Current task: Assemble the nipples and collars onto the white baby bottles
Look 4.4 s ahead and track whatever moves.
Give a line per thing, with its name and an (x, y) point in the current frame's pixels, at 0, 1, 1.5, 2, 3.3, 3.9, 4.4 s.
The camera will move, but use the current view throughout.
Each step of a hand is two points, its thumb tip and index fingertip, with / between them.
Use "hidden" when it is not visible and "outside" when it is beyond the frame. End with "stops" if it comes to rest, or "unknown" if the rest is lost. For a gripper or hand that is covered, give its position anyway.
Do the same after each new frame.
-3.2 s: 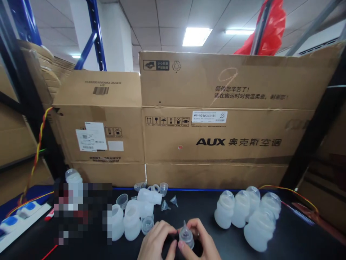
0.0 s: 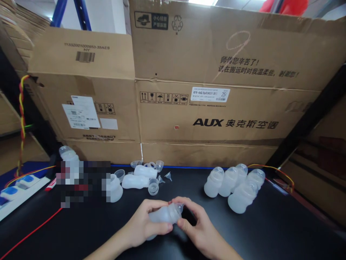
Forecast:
clear collar with nipple: (176, 210) (176, 211) (174, 220) (174, 221) (181, 204) (177, 215) (177, 216)
white baby bottle: (161, 218) (158, 224) (155, 228) (164, 227) (160, 209) (162, 218) (163, 219)
left hand: (174, 231)/(175, 218) (174, 226)/(175, 225) (163, 229)/(165, 231) (168, 233)/(164, 234) (169, 216)/(168, 199) (172, 230)/(174, 207) (171, 231)/(173, 208)
right hand: (178, 221)/(174, 202) (174, 219)/(171, 203) (180, 234)/(172, 212) (180, 235)/(170, 215) (186, 208)/(184, 203) (182, 218)/(184, 223) (186, 217)/(176, 214)

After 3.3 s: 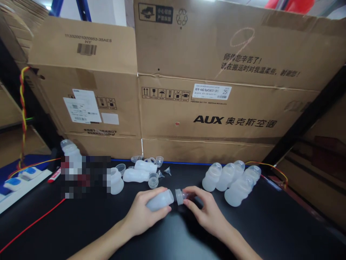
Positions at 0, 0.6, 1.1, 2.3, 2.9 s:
clear collar with nipple: (181, 196) (175, 207) (175, 207) (175, 207) hidden
white baby bottle: (160, 201) (161, 210) (162, 211) (162, 209) (177, 205)
left hand: (168, 208)/(168, 192) (171, 220)/(173, 199) (170, 221)/(173, 200) (169, 218)/(170, 197) (166, 209)/(171, 202)
right hand: (185, 201)/(183, 196) (181, 210)/(183, 214) (185, 209)/(176, 205) (176, 215)/(179, 208) unknown

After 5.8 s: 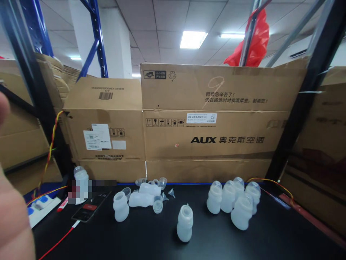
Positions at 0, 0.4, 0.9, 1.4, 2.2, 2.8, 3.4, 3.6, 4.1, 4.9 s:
clear collar with nipple: (186, 212) (186, 212) (186, 216) (175, 212) (170, 213) (171, 215) (170, 217) (185, 202) (189, 213) (204, 200)
white baby bottle: (185, 225) (185, 225) (184, 228) (180, 223) (181, 223) (183, 225) (184, 237) (185, 225) (184, 226) (201, 210)
clear dome cap: (158, 207) (158, 207) (160, 203) (156, 205) (154, 201) (165, 210) (165, 213) (185, 194) (190, 208) (204, 195)

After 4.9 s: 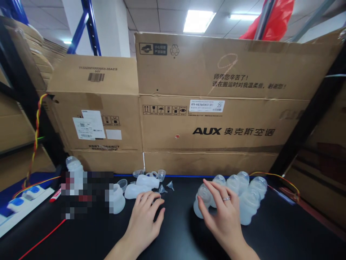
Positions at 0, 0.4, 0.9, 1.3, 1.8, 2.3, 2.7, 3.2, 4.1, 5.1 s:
clear screw collar ring: (155, 199) (156, 198) (165, 207) (173, 224) (174, 225) (175, 223) (177, 220) (178, 218) (182, 220) hidden
clear silicone nipple: (163, 189) (163, 189) (163, 189) (163, 189) (163, 189) (167, 203) (170, 208) (166, 208) hidden (181, 215)
clear screw collar ring: hidden hidden hidden hidden (154, 175) (154, 175) (154, 175) (154, 175) (154, 175) (176, 215)
white baby bottle: (136, 191) (136, 191) (143, 193) (153, 197) (137, 200) stops
left hand: (161, 207)/(165, 203) (155, 205)/(157, 205) (164, 214)/(168, 215) (175, 226)/(178, 224) (162, 206)/(165, 197) (161, 205)/(167, 203) (166, 216)/(172, 219) (162, 209)/(170, 207) (162, 182)/(157, 177) (169, 212)/(176, 204)
right hand: (203, 196)/(205, 180) (207, 194)/(207, 179) (191, 222)/(182, 214) (182, 228)/(174, 221) (178, 237)/(178, 231) (180, 232)/(174, 213) (180, 230)/(177, 205) (180, 233)/(175, 207) (180, 229)/(183, 231) (181, 224)/(177, 219)

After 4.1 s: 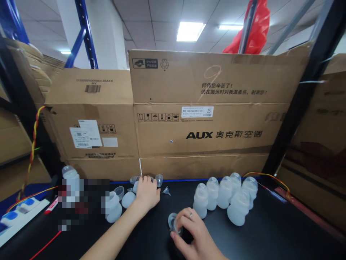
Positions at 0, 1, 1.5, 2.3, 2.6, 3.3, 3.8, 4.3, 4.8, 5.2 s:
clear screw collar ring: (175, 222) hidden hidden hidden (174, 220) (178, 214) (180, 211) stops
clear silicone nipple: hidden (173, 217) (164, 225) (157, 222) (158, 227) (159, 231) (159, 231) (159, 231) (158, 238) (164, 222)
clear screw collar ring: (151, 180) (169, 217) (167, 225) (164, 218) (160, 225) (159, 231) (159, 231) (159, 231) (157, 238) (161, 222)
white baby bottle: (129, 200) (129, 200) (129, 200) (129, 200) (129, 200) (126, 204) (137, 212) (144, 214) (150, 213) (150, 214)
left hand: (158, 187)/(154, 182) (165, 216)/(172, 208) (167, 235)/(173, 217) (169, 233)/(170, 215) (161, 232)/(168, 220) (146, 215)/(159, 209) (156, 213)/(157, 202) (153, 218)/(157, 208) (160, 216)/(160, 203) (163, 218)/(164, 208)
right hand: (176, 233)/(179, 234) (176, 228)/(173, 223) (171, 255)/(164, 234) (166, 240)/(159, 222) (168, 254)/(170, 211) (177, 233)/(167, 214) (170, 246)/(160, 222) (162, 259)/(163, 230) (166, 253)/(162, 238) (178, 231)/(173, 221)

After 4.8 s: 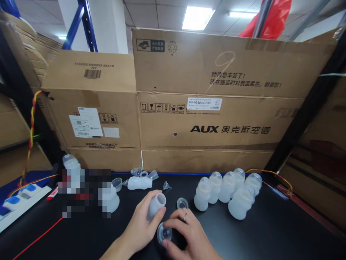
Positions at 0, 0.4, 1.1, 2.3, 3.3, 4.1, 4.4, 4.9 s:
clear silicone nipple: (165, 233) (175, 219) (169, 216) hidden hidden hidden (190, 224) (198, 227)
clear screw collar ring: (164, 233) (172, 219) (164, 218) (179, 226) (180, 226) (181, 227) (181, 224) (189, 227)
white baby bottle: (156, 207) (157, 208) (158, 226) (163, 229) (163, 230) (163, 231) (163, 227) (166, 230)
left hand: (162, 208)/(162, 195) (165, 210)/(166, 200) (167, 237)/(174, 219) (168, 240)/(175, 220) (168, 241)/(176, 220) (168, 241)/(176, 221) (168, 235)/(174, 216) (167, 233)/(175, 218)
right hand: (167, 243)/(163, 229) (181, 223)/(176, 213) (177, 227)/(170, 218) (177, 222)/(186, 235) (175, 219)/(189, 239) (174, 221)/(188, 240) (174, 237)/(184, 234) (170, 230)/(183, 239)

